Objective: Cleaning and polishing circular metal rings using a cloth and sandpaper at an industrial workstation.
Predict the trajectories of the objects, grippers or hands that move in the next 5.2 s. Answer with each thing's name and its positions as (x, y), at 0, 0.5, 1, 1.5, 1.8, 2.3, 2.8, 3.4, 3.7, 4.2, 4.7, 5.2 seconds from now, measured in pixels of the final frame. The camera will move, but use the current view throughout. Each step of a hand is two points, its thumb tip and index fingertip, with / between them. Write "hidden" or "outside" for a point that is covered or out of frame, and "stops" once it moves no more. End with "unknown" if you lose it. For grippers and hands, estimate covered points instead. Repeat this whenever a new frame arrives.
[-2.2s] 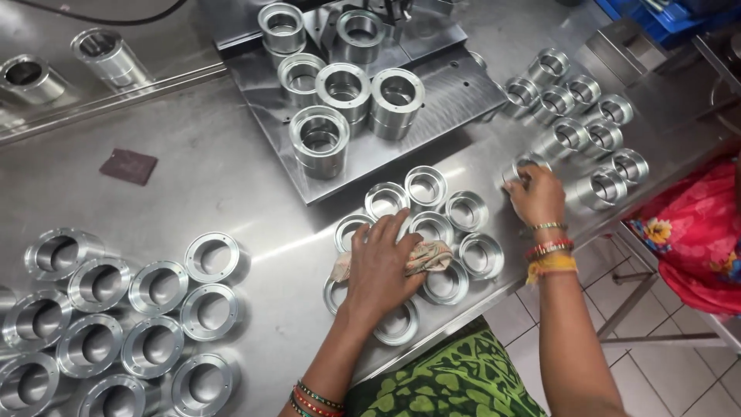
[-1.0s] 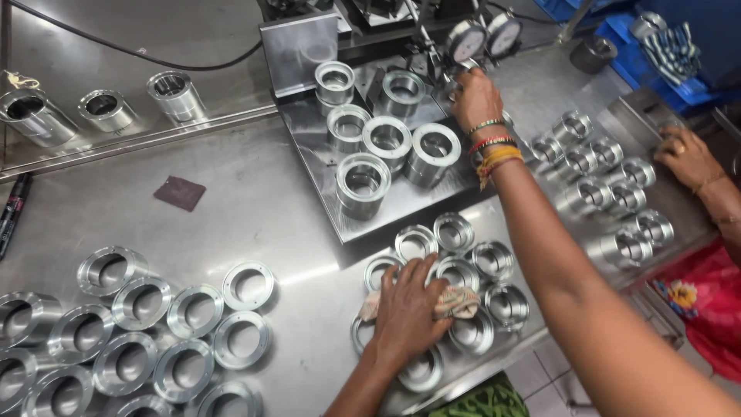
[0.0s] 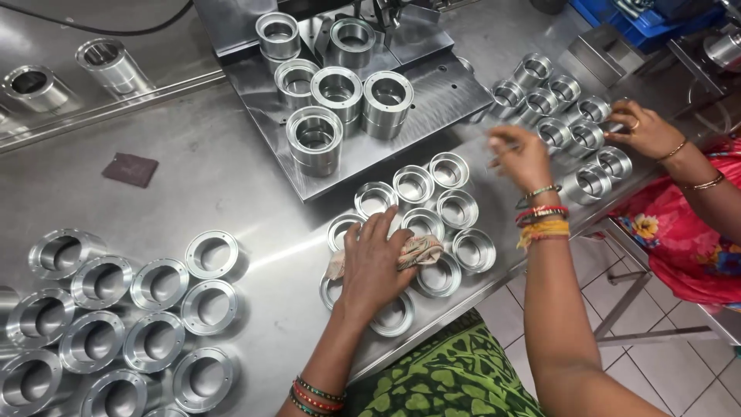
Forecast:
shiny metal ring: (553, 134) (526, 163) (425, 33) (415, 7) (445, 67) (492, 199) (497, 209) stops
shiny metal ring: (592, 183) (592, 183) (592, 183) (592, 183) (592, 183) (592, 183) (582, 179) (468, 45) (414, 33) (416, 0) (519, 139) (495, 172)
left hand: (414, 273)/(407, 234) (413, 274)/(405, 234) (417, 273)/(408, 233) (418, 268)/(407, 231) (420, 267)/(412, 230) (420, 272)/(410, 237) (417, 271)/(408, 235) (421, 270)/(407, 235) (421, 270)/(407, 239) (421, 266)/(409, 232) (426, 274)/(417, 241) (430, 276)/(418, 240)
right hand: (489, 146)/(486, 139) (516, 170)/(525, 172) (435, 55)/(435, 42) (412, 32)/(412, 21) (453, 81)/(457, 74) (492, 193)/(496, 194) (551, 187)/(569, 185) (480, 65)/(484, 58) (431, 51)/(428, 42) (414, 28)/(414, 20) (515, 146)/(522, 140) (448, 204)/(461, 181)

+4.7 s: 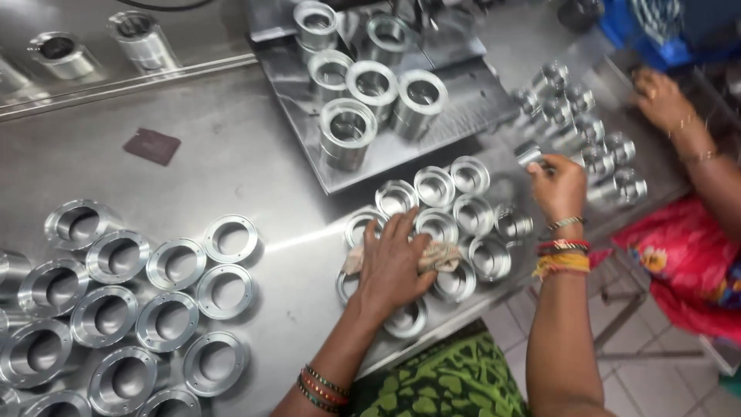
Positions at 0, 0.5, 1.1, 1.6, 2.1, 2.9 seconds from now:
patterned beige cloth: (435, 256) (433, 262) (430, 262) (373, 269) (361, 288) (347, 293)
shiny metal ring: (531, 158) (506, 186) (506, 217) stops
left hand: (429, 280)/(424, 246) (434, 282)/(425, 245) (428, 283)/(417, 245) (372, 272)/(386, 251) (365, 286)/(362, 262) (348, 284)/(350, 267)
right hand: (527, 164)/(533, 159) (456, 213)/(470, 192) (449, 234)/(465, 210) (405, 322)/(397, 281) (443, 229)/(442, 218) (423, 221)/(421, 220)

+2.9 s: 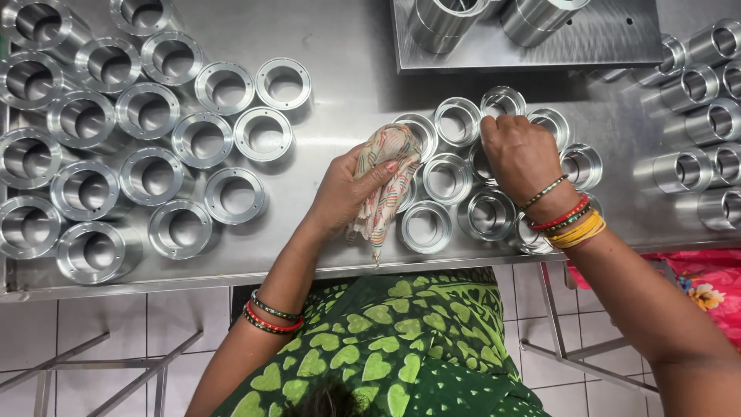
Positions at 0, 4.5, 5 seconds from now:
patterned beige cloth: (388, 176) hidden (432, 193)

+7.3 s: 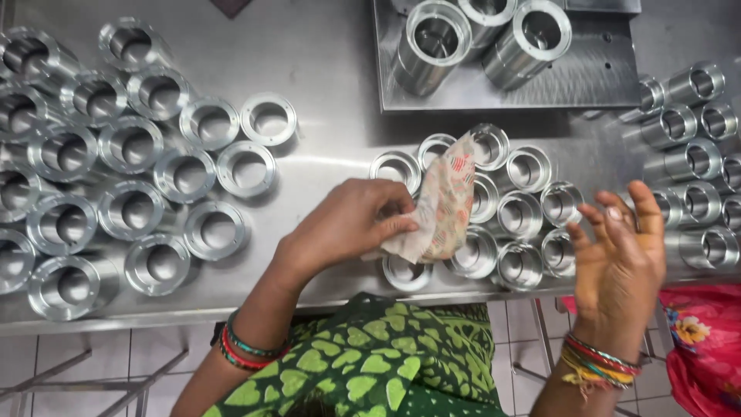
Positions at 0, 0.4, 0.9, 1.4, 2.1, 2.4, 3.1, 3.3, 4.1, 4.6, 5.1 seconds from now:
patterned beige cloth: (442, 206) (429, 192) (413, 217) (397, 224) (469, 221) (462, 215) (465, 198) (459, 197) (426, 185) (427, 194) (434, 215)
left hand: (412, 226)/(403, 210) (407, 229)/(414, 214) (411, 247)/(403, 226) (420, 256)/(403, 245) (392, 186)/(388, 192) (391, 186)/(382, 194) (405, 215)/(410, 209) (407, 222)/(410, 217) (403, 234)/(396, 227) (405, 224)/(402, 223) (394, 217)/(386, 222)
right hand: (606, 212)/(628, 184) (428, 235)/(429, 202) (444, 233)/(445, 200) (427, 226)/(426, 195) (548, 212)/(562, 188) (551, 203)/(566, 184) (434, 232)/(432, 218) (437, 233)/(434, 219) (413, 206)/(413, 208) (415, 219)/(410, 221) (484, 190)/(501, 172)

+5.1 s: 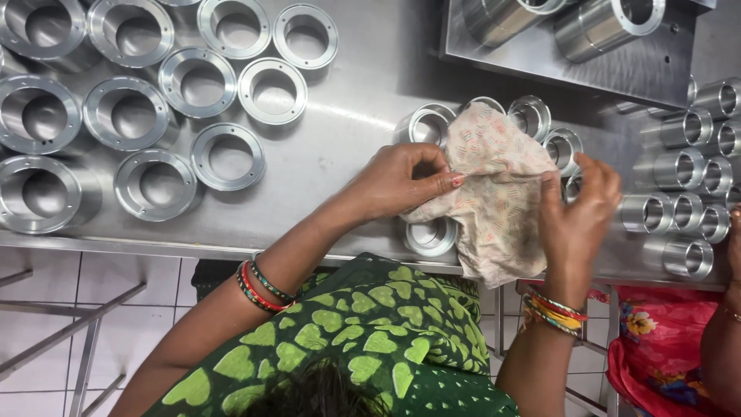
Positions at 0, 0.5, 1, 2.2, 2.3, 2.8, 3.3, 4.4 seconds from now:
patterned beige cloth: (492, 191) (536, 243) (492, 280) (465, 240) (498, 219) (482, 223) (481, 224) (474, 219)
shiny metal ring: (431, 234) (431, 234) hidden (431, 228) (463, 242) (473, 239) (459, 244) (455, 239)
left hand: (458, 184)/(443, 187) (521, 210)/(592, 168) (574, 214)/(553, 203) (453, 262)/(451, 238) (459, 275)/(462, 247) (476, 282)/(467, 256) (470, 279)/(461, 254) (468, 279)/(463, 255)
right hand: (547, 176)/(569, 161) (597, 231)/(591, 215) (520, 325)/(496, 238) (450, 238)/(466, 207) (454, 233)/(466, 205) (468, 243)/(463, 212) (466, 249)/(457, 221) (457, 245)/(448, 222)

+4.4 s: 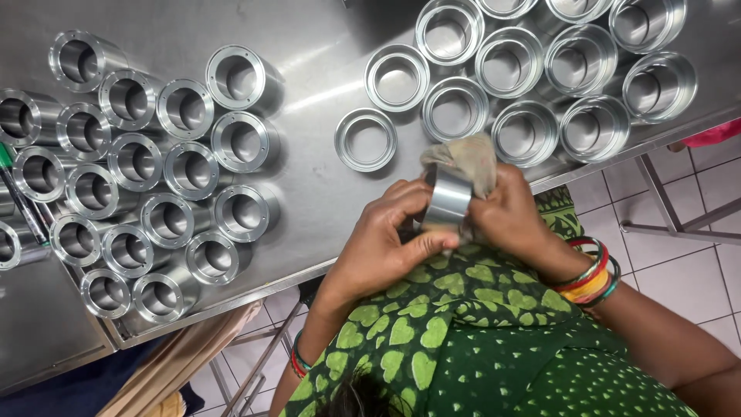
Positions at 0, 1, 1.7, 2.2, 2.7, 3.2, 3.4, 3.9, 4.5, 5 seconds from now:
patterned beige cloth: (467, 164) (457, 169) (463, 200) (456, 194) (455, 193) (454, 193) (457, 193) (481, 181) (467, 178) (466, 177)
shiny metal ring: (446, 200) (439, 201) (444, 197) (444, 181) (430, 182) (428, 182) (430, 182) (422, 188) (417, 187) (416, 186)
left hand: (458, 245)/(451, 218) (456, 242)/(449, 220) (449, 246)/(447, 219) (438, 215)/(435, 184) (431, 205)/(423, 185) (427, 204)/(419, 186) (443, 216)/(427, 191) (442, 224)/(415, 211) stops
right hand: (461, 201)/(440, 182) (460, 200)/(439, 174) (440, 198)/(424, 184) (434, 188)/(419, 169) (434, 188)/(418, 168) (433, 189)/(417, 172) (434, 190)/(418, 173) (459, 192)/(457, 174) (447, 194)/(443, 165) (445, 195)/(440, 166)

